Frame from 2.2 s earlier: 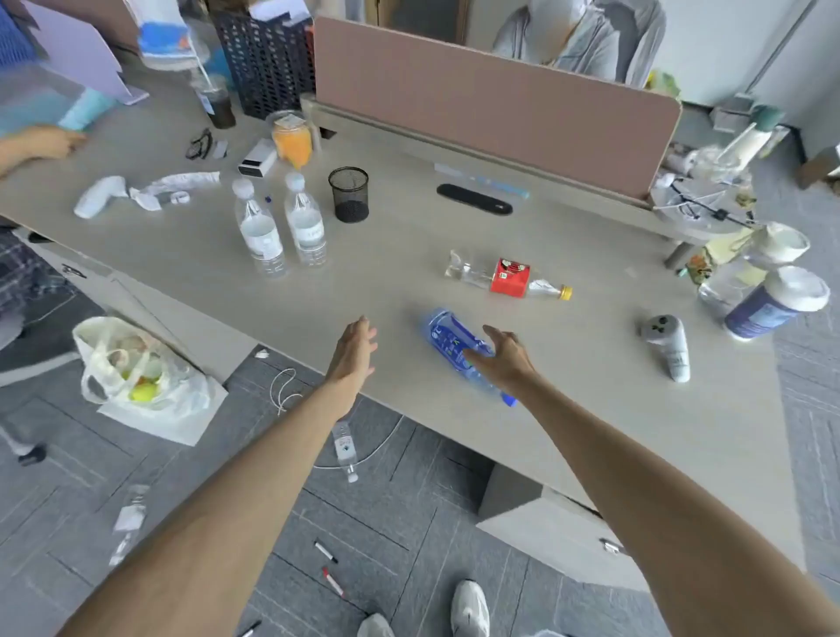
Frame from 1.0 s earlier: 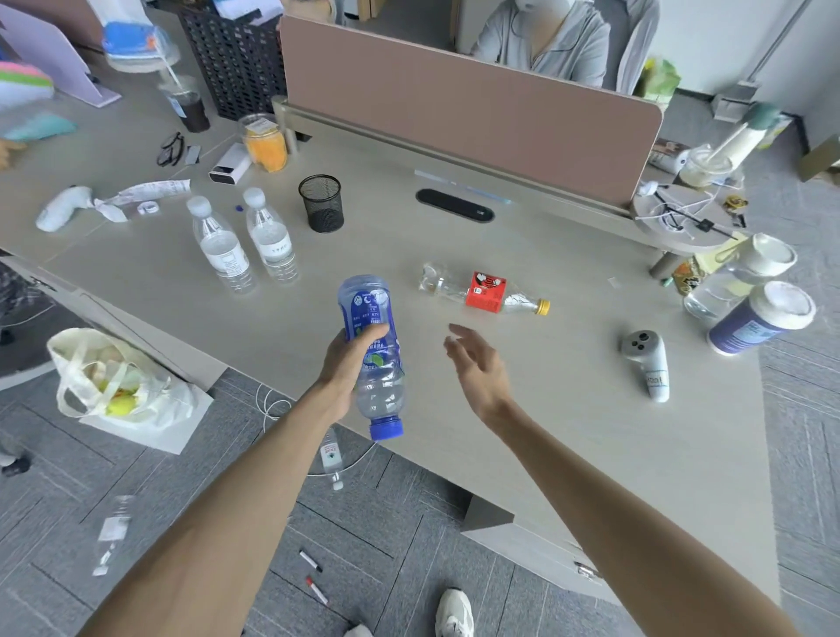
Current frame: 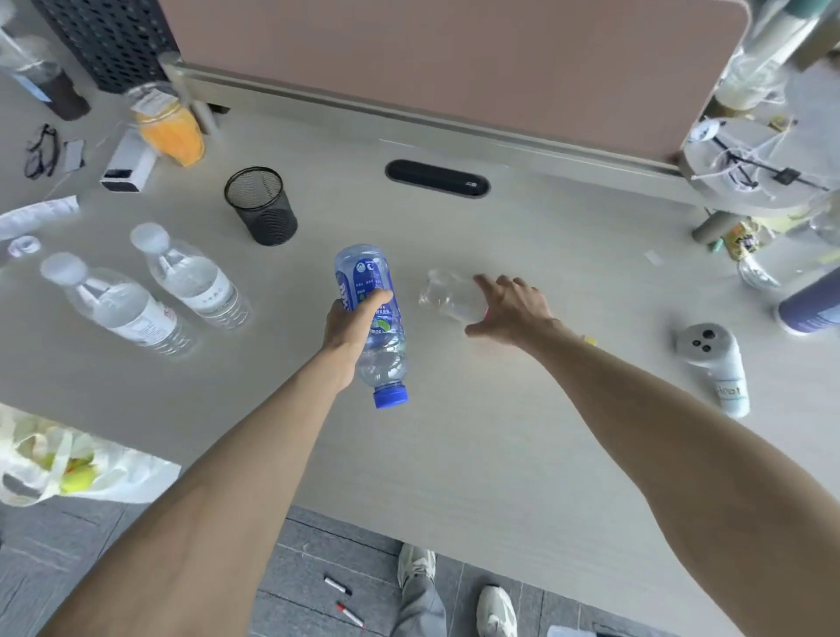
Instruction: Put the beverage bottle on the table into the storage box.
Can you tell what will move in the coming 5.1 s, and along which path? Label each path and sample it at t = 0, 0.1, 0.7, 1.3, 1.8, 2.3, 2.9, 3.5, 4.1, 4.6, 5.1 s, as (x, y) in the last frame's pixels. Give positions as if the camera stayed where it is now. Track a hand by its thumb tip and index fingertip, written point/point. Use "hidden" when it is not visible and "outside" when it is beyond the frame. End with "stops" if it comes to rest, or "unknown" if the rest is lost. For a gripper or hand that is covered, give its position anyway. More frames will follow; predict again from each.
blue-label drink bottle with blue cap: (373, 322) (385, 320) (658, 494) outside outside outside outside outside outside outside outside
red-label clear bottle with yellow cap: (499, 310) (506, 330) (823, 605) outside outside outside outside outside outside stops
left hand: (391, 295)/(386, 304) (406, 294)/(399, 303) (717, 490)/(694, 489) outside outside outside outside outside outside outside outside
right hand: (468, 329)/(478, 285) (473, 321)/(496, 289) (838, 545)/(837, 544) outside outside outside outside outside outside outside outside

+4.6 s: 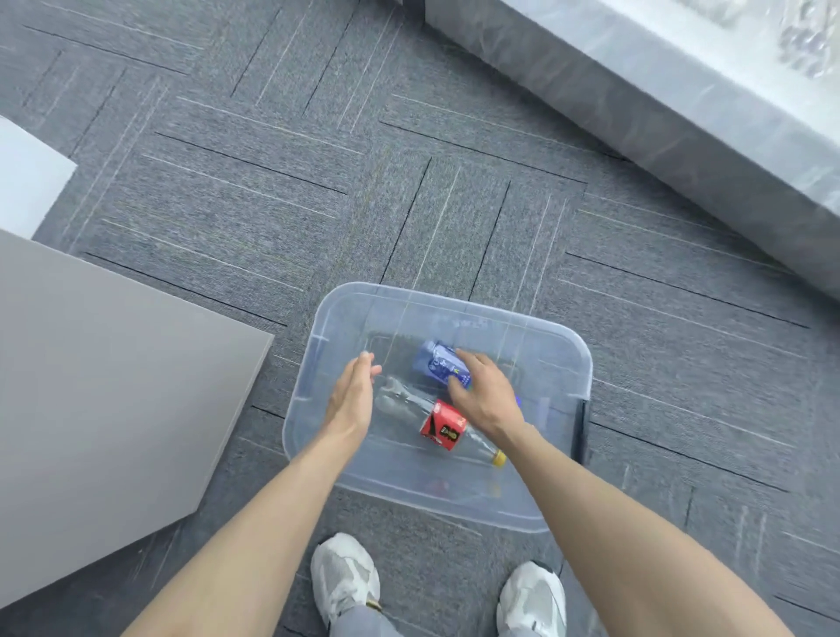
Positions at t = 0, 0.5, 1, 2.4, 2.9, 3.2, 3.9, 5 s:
blue-label drink bottle with blue cap: (459, 374) (449, 393) stops
left hand: (364, 349)/(377, 353) (230, 412)/(297, 403) unknown
right hand: (453, 383)/(458, 356) (504, 445)/(481, 399) unknown

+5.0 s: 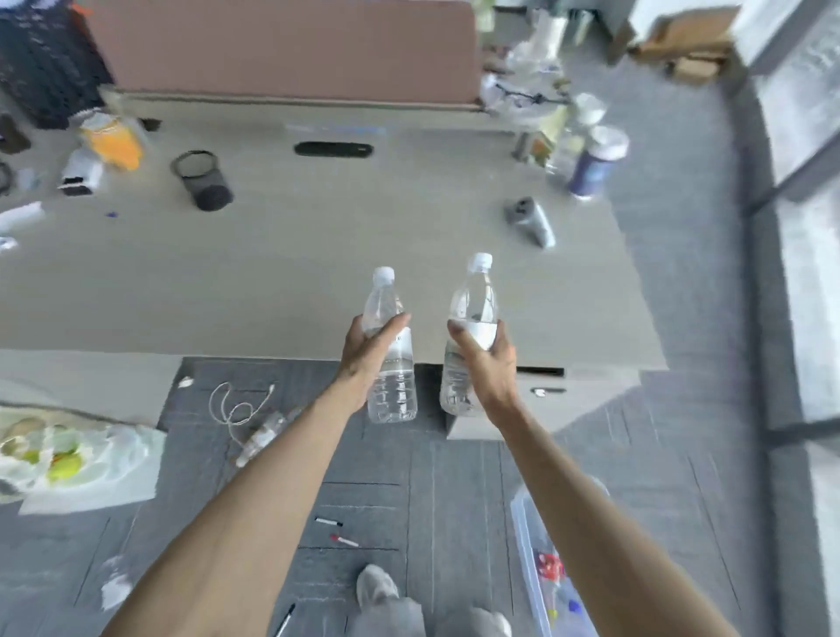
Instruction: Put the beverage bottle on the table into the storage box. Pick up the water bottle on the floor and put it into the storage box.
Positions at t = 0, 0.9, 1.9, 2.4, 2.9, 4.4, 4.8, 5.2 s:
clear water bottle with white label: (388, 347) (612, 520) (561, 532) (570, 542) (609, 575) hidden hidden hidden
clear water bottle with white label: (471, 336) (676, 587) (570, 561) (572, 562) (572, 562) (572, 562) hidden hidden
left hand: (406, 313)/(388, 316) (656, 517)/(616, 494) (588, 536)/(574, 513) (598, 544)/(578, 521) (584, 512)/(579, 510) (623, 535)/(621, 539) (570, 506)/(573, 509) (425, 400)/(428, 397)
right hand: (450, 325)/(465, 325) (680, 568)/(671, 580) (568, 562)/(593, 563) (611, 570)/(598, 560) (613, 568)/(613, 575) (663, 590)/(654, 576) (642, 554)/(627, 534) (502, 432)/(496, 416)

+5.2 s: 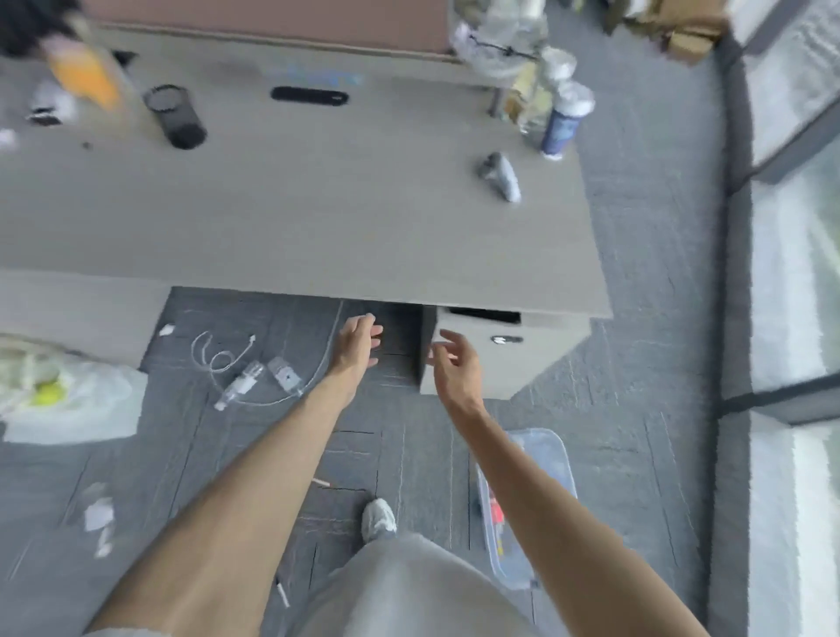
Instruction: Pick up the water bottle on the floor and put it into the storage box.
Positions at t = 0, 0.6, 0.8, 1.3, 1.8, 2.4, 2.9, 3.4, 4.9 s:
clear water bottle with white, red and green label: (285, 376) (285, 376) (285, 376) (285, 376) (285, 376) (288, 380) (244, 391) (214, 431) (227, 431)
left hand: (370, 318)/(376, 319) (137, 462)/(153, 462) (123, 469)/(143, 467) (126, 428)/(140, 430) (216, 413)/(221, 414) (227, 404)/(235, 404) (216, 398)/(227, 397) (206, 420)/(202, 430) (213, 408)/(212, 419)
right hand: (438, 348)/(436, 336) (251, 368)/(249, 355) (213, 382)/(214, 367) (189, 384)/(202, 370) (261, 383)/(263, 376) (279, 388)/(284, 365) (241, 396)/(239, 381) (229, 402)/(227, 398) (237, 408)/(245, 399)

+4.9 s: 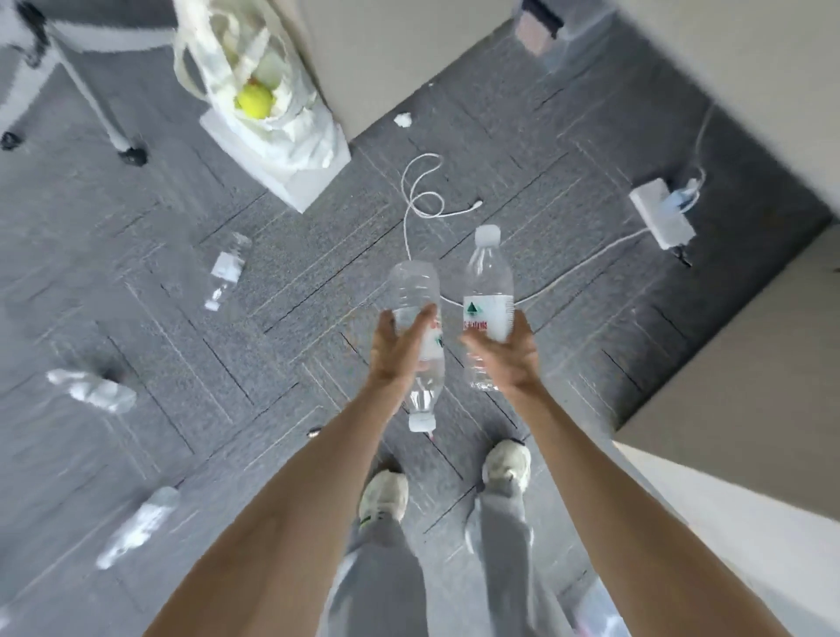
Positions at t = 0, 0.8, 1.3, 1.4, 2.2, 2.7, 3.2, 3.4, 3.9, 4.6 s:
clear water bottle with white, red and green label: (417, 344) outside outside outside outside outside outside outside outside outside
clear water bottle with white, red and green label: (488, 309) outside outside outside outside outside outside outside outside hidden
left hand: (433, 304)/(411, 309) outside/(719, 634) outside outside outside outside outside outside outside outside
right hand: (458, 331)/(475, 324) outside outside outside outside outside outside outside outside outside

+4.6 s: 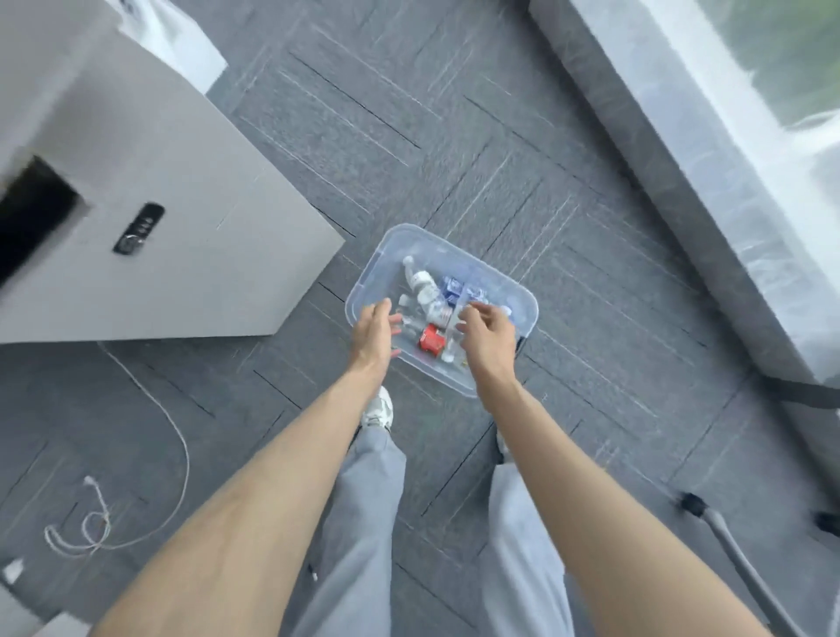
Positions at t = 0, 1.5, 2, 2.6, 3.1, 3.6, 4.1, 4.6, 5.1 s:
left hand: (385, 303)/(393, 306) outside outside outside outside outside outside outside outside
right hand: (467, 312)/(462, 306) outside outside outside outside outside outside outside outside

